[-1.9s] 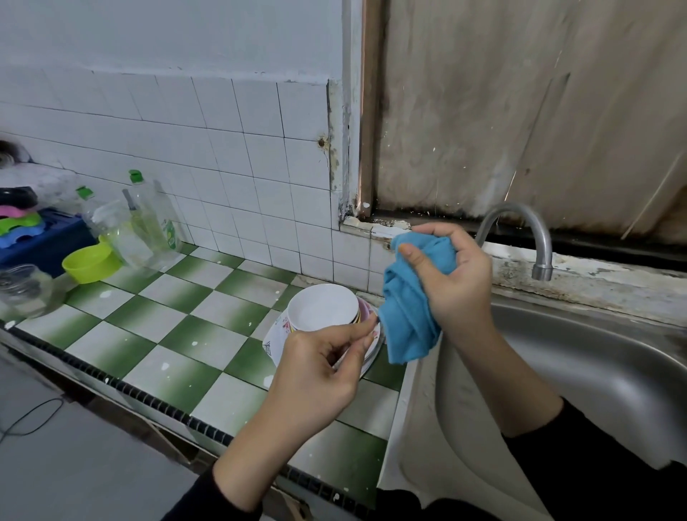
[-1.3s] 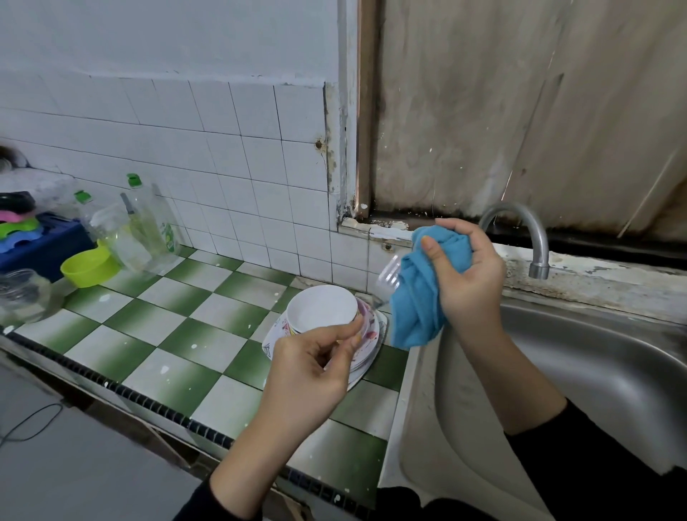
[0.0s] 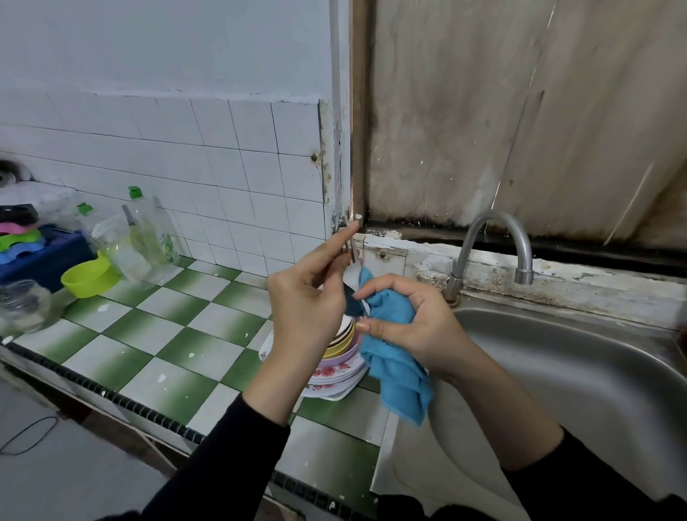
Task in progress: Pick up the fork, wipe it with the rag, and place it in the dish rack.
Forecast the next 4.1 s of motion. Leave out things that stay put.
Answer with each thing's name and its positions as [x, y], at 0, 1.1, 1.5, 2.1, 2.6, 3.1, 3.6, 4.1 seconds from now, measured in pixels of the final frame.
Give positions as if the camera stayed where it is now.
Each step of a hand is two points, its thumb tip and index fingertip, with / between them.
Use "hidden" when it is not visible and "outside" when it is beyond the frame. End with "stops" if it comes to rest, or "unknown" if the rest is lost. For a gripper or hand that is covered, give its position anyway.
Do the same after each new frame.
silver fork: [360, 292] [469, 312] [559, 293] outside outside outside outside outside
blue rag: [395, 360] [520, 358] [669, 401] outside outside outside outside outside
left hand: [337, 262]/[350, 222] [438, 244]/[451, 221] [521, 233]/[535, 205] [653, 241]/[678, 216] outside [672, 205]/outside outside outside
right hand: [358, 331]/[357, 305] [459, 325]/[459, 307] [606, 337]/[572, 314] outside outside outside outside outside

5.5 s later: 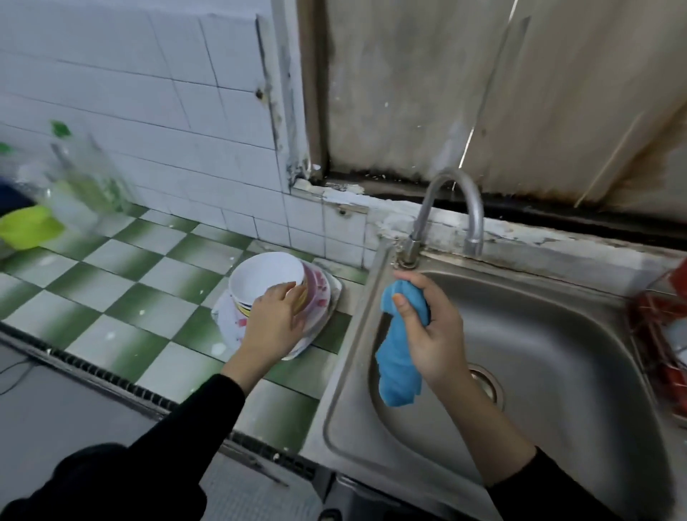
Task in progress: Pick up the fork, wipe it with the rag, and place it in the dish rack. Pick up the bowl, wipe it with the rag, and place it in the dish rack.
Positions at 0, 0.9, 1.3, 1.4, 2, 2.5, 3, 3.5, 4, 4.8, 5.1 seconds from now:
blue rag: [398, 349] [346, 335] [361, 324] [367, 321] [368, 325] [361, 295] [330, 260] [365, 255] [434, 272] [540, 276] [543, 272]
white bowl with blue stripes: [265, 278] [269, 279] [274, 283] [274, 281] [272, 270] [269, 252] [309, 229] [346, 224] [394, 232] [467, 208] [467, 194]
left hand: [301, 311]/[301, 290] [255, 296]/[278, 278] [252, 280]/[278, 261] [252, 277]/[277, 257] [245, 247]/[244, 232] [235, 228]/[231, 222] [299, 209]/[298, 181] [339, 205]/[343, 172] [359, 209]/[367, 184] [403, 171]/[420, 144] [400, 151]/[424, 105]
right hand: [397, 296]/[395, 276] [356, 287]/[352, 272] [371, 278]/[366, 262] [377, 274]/[372, 259] [377, 261]/[371, 260] [358, 231]/[357, 231] [314, 200]/[304, 161] [361, 173]/[351, 151] [466, 204]/[456, 176] [586, 198]/[561, 161] [603, 176]/[570, 122]

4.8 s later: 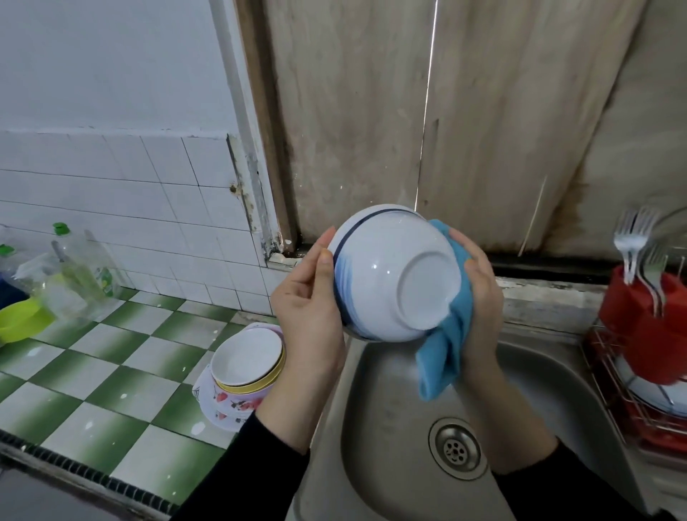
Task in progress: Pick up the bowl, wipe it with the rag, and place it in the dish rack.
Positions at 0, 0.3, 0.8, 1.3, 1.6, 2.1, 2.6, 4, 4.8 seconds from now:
blue rag: [449, 328] [432, 326] [405, 329] [411, 329] [423, 348] [402, 331] [389, 276] [345, 346] [339, 323]
white bowl with blue stripes: [392, 274] [378, 265] [369, 300] [365, 299] [375, 287] [363, 293] [355, 325] [352, 334] [348, 347]
left hand: [324, 254]/[332, 233] [303, 246]/[312, 216] [329, 254]/[345, 229] [310, 266]/[318, 253] [316, 246]/[327, 235] [304, 242]/[318, 237] [311, 290]/[325, 255] [311, 282]/[324, 261] [322, 286]/[339, 286]
right hand: [466, 262]/[449, 234] [454, 250]/[432, 212] [396, 272]/[383, 233] [419, 312]/[430, 270] [441, 275]/[430, 238] [425, 266]/[412, 265] [405, 209]/[400, 214] [327, 340]/[308, 303] [366, 316]/[317, 322]

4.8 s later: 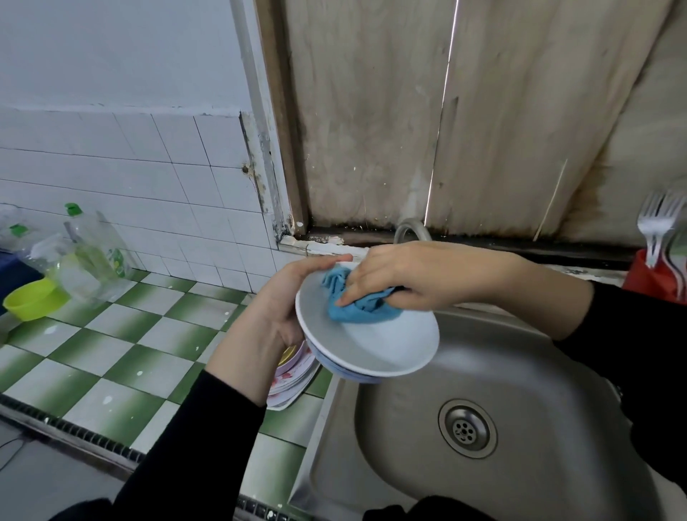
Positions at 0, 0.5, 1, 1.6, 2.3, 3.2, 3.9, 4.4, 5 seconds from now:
blue rag: [360, 302] [381, 346] [368, 344] [349, 337] [366, 345] [346, 317] [362, 308] [347, 294] [354, 339]
white bowl with blue stripes: [368, 325] [348, 317] [356, 322] [361, 326] [350, 322] [360, 344] [347, 325] [362, 327] [346, 315]
left hand: [343, 264]/[360, 265] [315, 257]/[327, 251] [314, 268]/[324, 260] [312, 271]/[321, 261] [316, 278]/[324, 269] [331, 289]/[335, 283] [314, 272]/[312, 275] [329, 276]/[333, 271] [312, 272]/[316, 263]
right hand: [387, 295]/[338, 300] [377, 342]/[338, 341] [355, 350]/[324, 335] [326, 328]/[302, 315] [371, 339]/[345, 341] [341, 301]/[347, 282] [368, 314]/[341, 309] [346, 277]/[350, 260] [350, 346]/[326, 338]

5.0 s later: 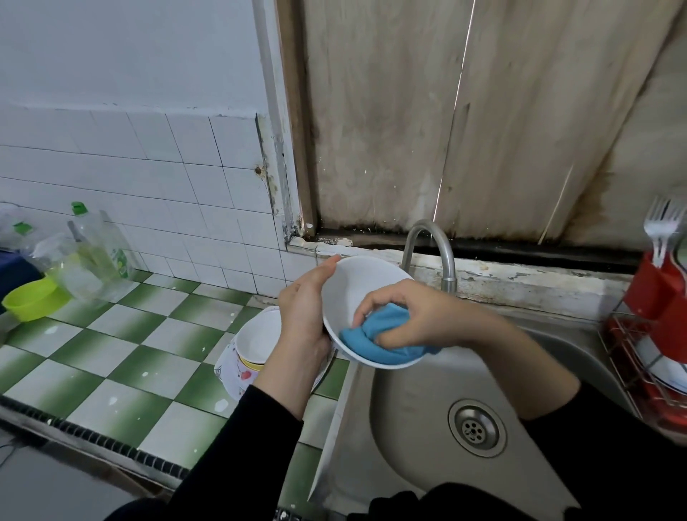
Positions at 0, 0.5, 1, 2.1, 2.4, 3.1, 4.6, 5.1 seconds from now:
blue rag: [382, 333] [371, 318] [382, 359] outside outside outside outside outside
white bowl with blue stripes: [370, 312] [347, 320] [358, 318] outside outside outside outside outside
left hand: [337, 269]/[341, 260] [325, 269]/[324, 268] [337, 265]/[337, 266] outside outside outside outside outside
right hand: [378, 340]/[356, 332] [382, 329]/[351, 327] [372, 348]/[344, 338] outside outside unknown

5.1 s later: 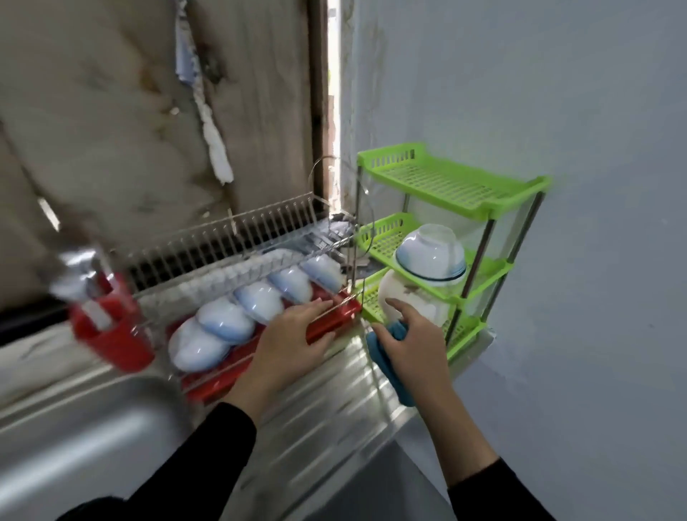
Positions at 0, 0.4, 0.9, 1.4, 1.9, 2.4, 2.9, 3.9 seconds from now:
blue rag: [389, 360] [269, 494] outside outside outside outside outside hidden
left hand: [331, 341]/[327, 311] [171, 516]/[170, 462] outside outside outside outside outside unknown
right hand: [370, 328]/[380, 300] [241, 464]/[241, 426] outside outside outside outside outside unknown

